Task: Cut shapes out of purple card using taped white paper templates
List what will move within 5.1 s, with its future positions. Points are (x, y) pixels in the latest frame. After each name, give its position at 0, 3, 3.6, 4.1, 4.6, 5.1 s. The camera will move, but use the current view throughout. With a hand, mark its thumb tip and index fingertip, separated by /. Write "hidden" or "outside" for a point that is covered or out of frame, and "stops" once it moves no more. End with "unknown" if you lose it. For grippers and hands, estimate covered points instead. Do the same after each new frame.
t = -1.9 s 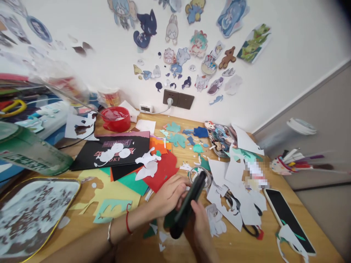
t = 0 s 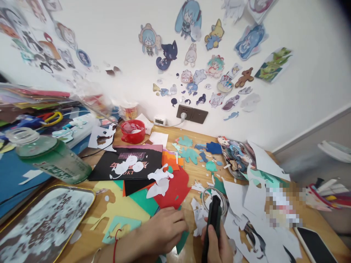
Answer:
long black and green tool: (212, 226) hidden (198, 202) stops
left hand: (182, 229)/(186, 232) (227, 239)/(223, 222) (177, 167)/(176, 164) (175, 164)/(178, 159) (170, 159)/(170, 160) (174, 154)/(172, 160)
right hand: (210, 224)/(205, 222) (192, 187)/(190, 176) (177, 154)/(178, 156) (187, 157)/(181, 151) (177, 156)/(178, 158) unknown

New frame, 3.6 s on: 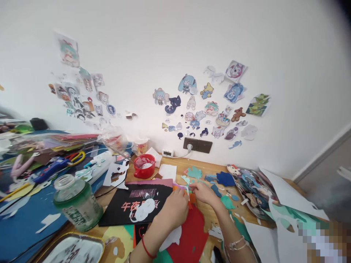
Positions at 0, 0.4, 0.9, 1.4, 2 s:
purple card sheet: (181, 188) (187, 190) (183, 193) (183, 187) (188, 194)
left hand: (189, 206)/(188, 202) (187, 202)/(189, 196) (181, 196)/(181, 197) (185, 190)/(183, 197) (189, 200)/(188, 200)
right hand: (187, 189)/(189, 192) (199, 192)/(192, 186) (188, 192)/(189, 194) unknown

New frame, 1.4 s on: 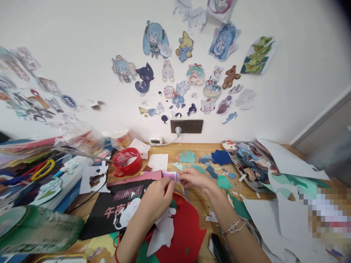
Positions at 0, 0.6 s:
purple card sheet: (173, 178) (180, 184)
left hand: (174, 182)/(173, 190) (180, 192)/(179, 191)

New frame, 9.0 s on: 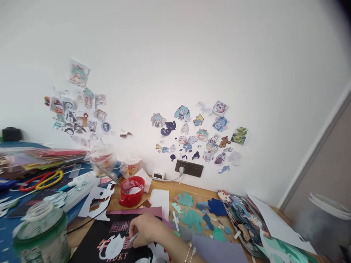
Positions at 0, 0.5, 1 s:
small white oval paper template: (133, 238) (139, 217) (151, 201)
right hand: (134, 249)/(132, 240) (141, 214)/(139, 213) (151, 197)/(152, 198)

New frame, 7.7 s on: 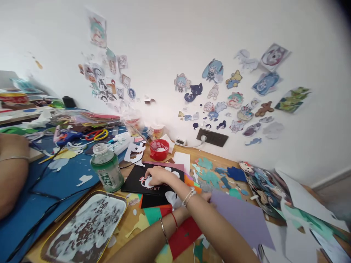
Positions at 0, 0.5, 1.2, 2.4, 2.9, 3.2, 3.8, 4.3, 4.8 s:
purple card sheet: (242, 219) (239, 228) (248, 250) (241, 242) (234, 214) (227, 209) (229, 207) (235, 254) (235, 254)
white cat-shaped paper template: (148, 181) (169, 159) (230, 217) (230, 213) (214, 188) (210, 184) (215, 206) (223, 238) (223, 238)
roll of white tape: hidden hidden hidden hidden (251, 246) (245, 243) outside (271, 199) (242, 192)
left hand: (218, 204)/(217, 204) (219, 200)/(221, 199) (227, 216)/(228, 218) (220, 208)/(220, 202) (208, 191)/(208, 187) (206, 189)/(207, 187) (222, 205)/(223, 204) (217, 208)/(215, 205) (236, 187)/(241, 183)
right hand: (148, 182)/(148, 177) (170, 164)/(171, 162) (233, 217)/(227, 204) (237, 225)/(241, 225) outside outside outside (296, 195)/(295, 208) (249, 205)/(247, 208)

